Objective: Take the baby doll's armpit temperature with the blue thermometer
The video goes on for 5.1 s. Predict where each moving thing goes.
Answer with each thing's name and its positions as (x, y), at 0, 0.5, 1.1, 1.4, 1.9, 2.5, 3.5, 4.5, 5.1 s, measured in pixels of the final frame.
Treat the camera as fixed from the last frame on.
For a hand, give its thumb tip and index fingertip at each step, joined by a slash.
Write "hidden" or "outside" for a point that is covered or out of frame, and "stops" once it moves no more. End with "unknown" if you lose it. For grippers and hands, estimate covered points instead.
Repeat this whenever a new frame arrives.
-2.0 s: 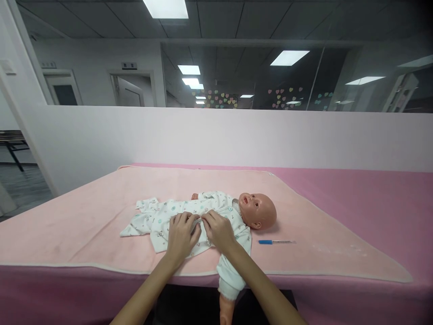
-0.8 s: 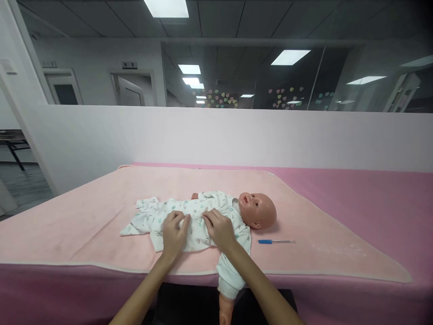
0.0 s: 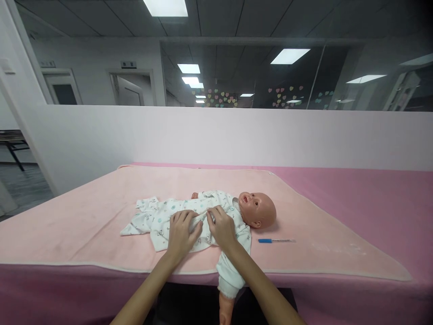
left hand: (200, 223)/(200, 217) (188, 214)/(187, 225) (186, 217)/(188, 217) (185, 217)/(188, 218) (186, 217)/(188, 218) (185, 218)/(188, 219) (186, 217)/(188, 219) (183, 217)/(184, 219) (183, 218)/(184, 220)
right hand: (209, 213)/(206, 214) (214, 210)/(212, 210) (220, 209)/(214, 208) stops

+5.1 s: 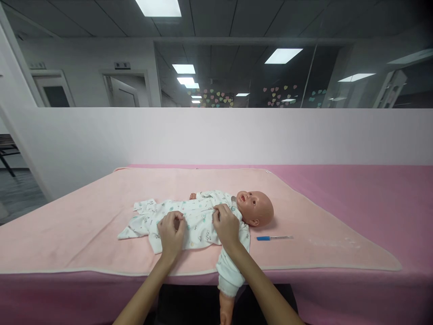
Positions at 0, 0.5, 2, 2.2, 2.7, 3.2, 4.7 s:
left hand: (181, 220)/(182, 222) (180, 224)/(180, 227) (187, 220)/(189, 222) (186, 220)/(187, 222) (181, 220)/(179, 225) (176, 224)/(176, 223) (196, 248)/(192, 265)

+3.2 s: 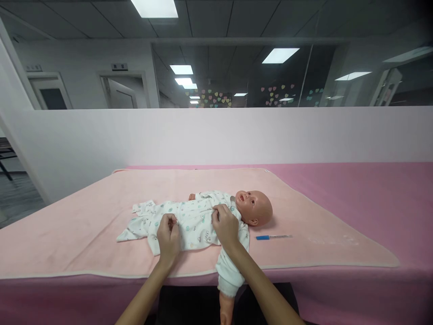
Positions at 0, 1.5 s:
left hand: (175, 226)/(176, 224) (194, 249)/(189, 266)

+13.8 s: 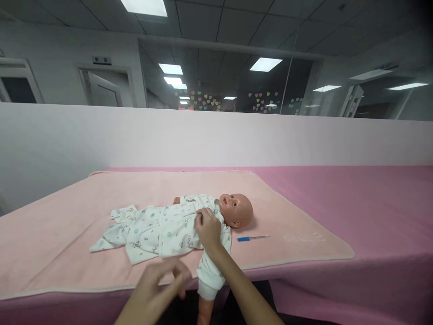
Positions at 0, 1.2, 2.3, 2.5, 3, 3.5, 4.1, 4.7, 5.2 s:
blue-capped thermometer: (253, 237) (253, 237) (253, 237) (253, 232) (249, 231) (250, 239) (277, 179) (293, 186) (215, 259)
right hand: (202, 215)/(196, 215) (274, 240)/(269, 235) (272, 238)/(269, 242) (271, 229)/(272, 235) (250, 219)/(258, 227) (248, 234)/(257, 248) (251, 192)/(248, 202) (263, 177)/(254, 181) (215, 234)/(218, 253)

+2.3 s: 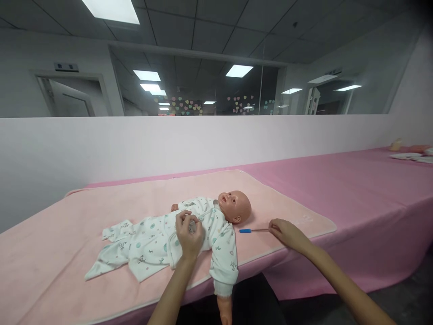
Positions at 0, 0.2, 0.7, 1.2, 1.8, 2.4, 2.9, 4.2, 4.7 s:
blue-capped thermometer: (255, 230) (256, 224) (253, 223) (254, 231) (275, 169) (290, 172) (232, 251) (249, 230) (252, 226)
left hand: (196, 221)/(198, 223) (197, 221)/(199, 224) (199, 225)/(200, 226) (208, 219)/(209, 212) (210, 219)/(208, 218) (209, 219)/(208, 220) (209, 220)/(208, 220) (206, 218)/(207, 216) (216, 213)/(218, 208)
right hand: (271, 228)/(269, 232) (270, 219)/(272, 224) (252, 212)/(260, 218) (252, 227)/(261, 238) (252, 185)/(251, 195) (261, 170)/(254, 175) (226, 229)/(232, 247) (244, 231)/(248, 241) (259, 226)/(253, 227)

